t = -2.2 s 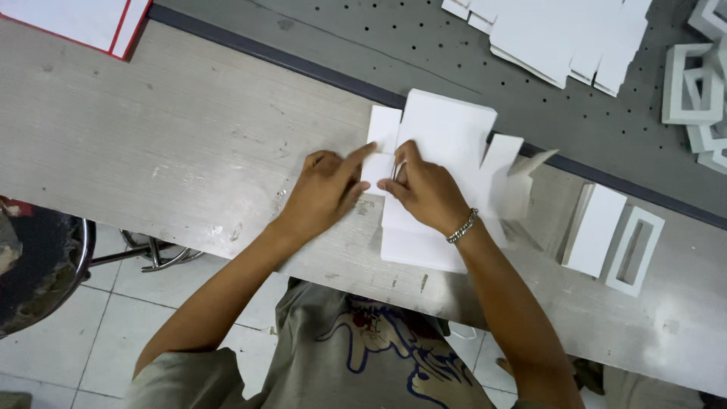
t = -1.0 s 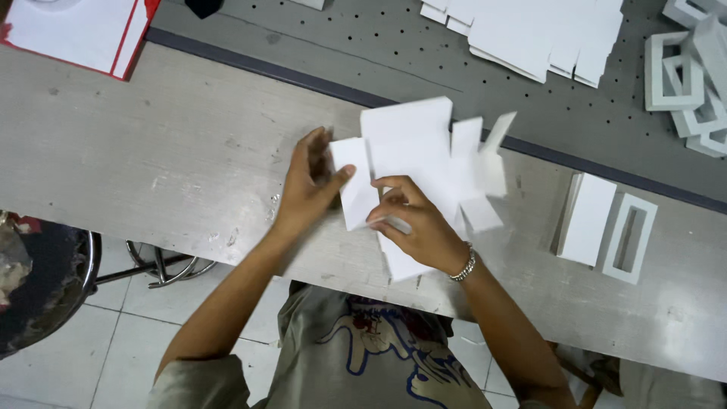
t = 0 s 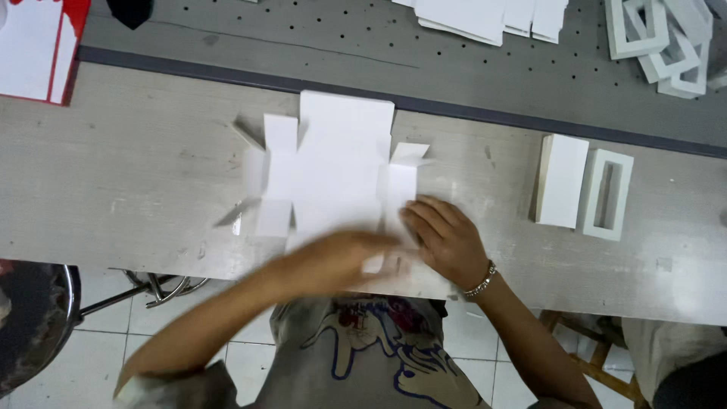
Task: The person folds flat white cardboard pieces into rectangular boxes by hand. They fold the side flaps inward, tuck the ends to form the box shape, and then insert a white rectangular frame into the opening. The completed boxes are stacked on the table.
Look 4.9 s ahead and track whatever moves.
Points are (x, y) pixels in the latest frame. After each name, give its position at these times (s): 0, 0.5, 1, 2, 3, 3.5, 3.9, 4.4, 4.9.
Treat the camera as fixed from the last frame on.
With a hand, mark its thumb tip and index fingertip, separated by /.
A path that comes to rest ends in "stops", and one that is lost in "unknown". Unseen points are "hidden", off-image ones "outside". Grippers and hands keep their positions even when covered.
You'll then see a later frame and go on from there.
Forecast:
white cardboard box blank: (340, 178) (360, 178) (360, 177) (372, 184) (404, 167) (404, 166) stops
left hand: (393, 277)/(410, 256) (397, 226)/(403, 210) (402, 205)/(402, 199) (282, 240)/(305, 211) (372, 185)/(374, 180) (385, 185)/(393, 176) (388, 185)/(395, 183) (378, 178)/(389, 178) (378, 178)/(390, 180)
right hand: (414, 228)/(401, 213) (425, 221)/(415, 207) (421, 206)/(413, 199) (413, 228)/(413, 210) (425, 194)/(423, 188) (416, 189)/(413, 188) (418, 190)/(409, 186) stops

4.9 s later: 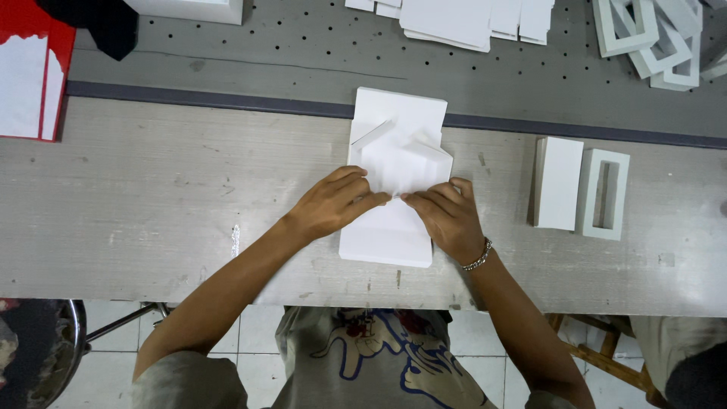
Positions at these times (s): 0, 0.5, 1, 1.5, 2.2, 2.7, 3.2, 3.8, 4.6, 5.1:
white cardboard box blank: (395, 176) (395, 177) (395, 177) (402, 168) (403, 161) (405, 152) (401, 158) (404, 151) (397, 161) (399, 161)
left hand: (373, 195)/(384, 196) (353, 197)/(383, 196) (351, 194)/(381, 196) (355, 204)/(390, 197) (362, 201)/(377, 145) (362, 195)/(371, 176) (376, 196)/(364, 183) (381, 187)/(386, 183) (394, 210)/(391, 200) (394, 213)/(391, 199)
right hand: (414, 202)/(403, 198) (425, 216)/(405, 196) (432, 217)/(408, 195) (423, 225)/(409, 198) (431, 191)/(445, 165) (416, 204)/(424, 184) (409, 198)/(422, 190) (407, 199)/(419, 195) (425, 207)/(416, 203) (416, 221)/(410, 215)

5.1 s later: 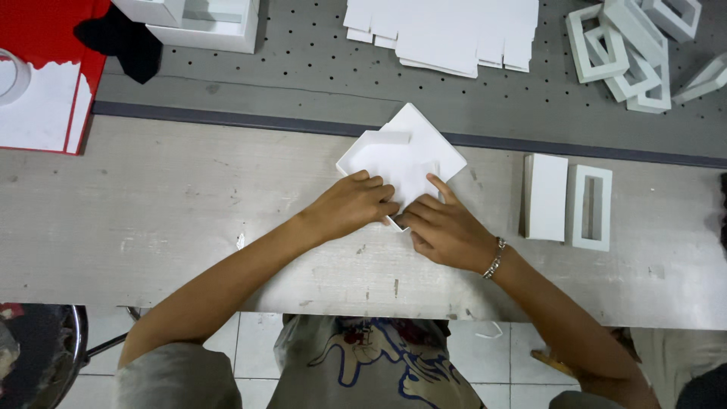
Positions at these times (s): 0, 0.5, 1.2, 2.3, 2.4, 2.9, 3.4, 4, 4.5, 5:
white cardboard box blank: (394, 175) (382, 174) (392, 195) (387, 193) (386, 193) (413, 196) (407, 220) (393, 213) stops
left hand: (390, 224)/(387, 211) (374, 219)/(373, 205) (371, 232)/(369, 226) (395, 278)/(388, 240) (397, 268)/(392, 232) (405, 271)/(405, 231) (379, 251)/(374, 239) (371, 218)/(368, 214) (372, 215)/(377, 216) (370, 212)/(377, 216)
right hand: (411, 232)/(405, 226) (403, 223)/(405, 213) (380, 249)/(385, 242) (390, 248)/(397, 232) (389, 250)/(393, 224) (400, 257)/(400, 236) (455, 222)/(433, 204) (409, 224)/(408, 222) (415, 219)/(403, 214) (414, 220)/(398, 214)

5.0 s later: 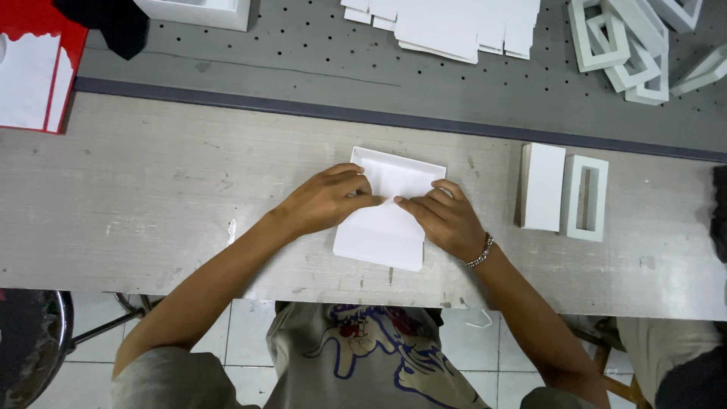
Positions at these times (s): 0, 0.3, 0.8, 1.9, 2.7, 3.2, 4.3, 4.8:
white cardboard box blank: (391, 193) (391, 193) (391, 192) (399, 182) (398, 183) (392, 185) (388, 181) (387, 173)
left hand: (368, 197)/(375, 201) (367, 200)/(375, 202) (361, 199)/(372, 202) (348, 204)/(373, 175) (367, 202)/(364, 195) (387, 214)/(391, 209) (378, 207)/(383, 206) (382, 200)/(382, 198)
right hand: (412, 206)/(396, 199) (413, 209)/(400, 203) (427, 260)/(402, 210) (423, 201)/(445, 186) (407, 209)/(424, 202) (397, 212)/(405, 210) (410, 229)/(403, 218) (408, 222)/(403, 209)

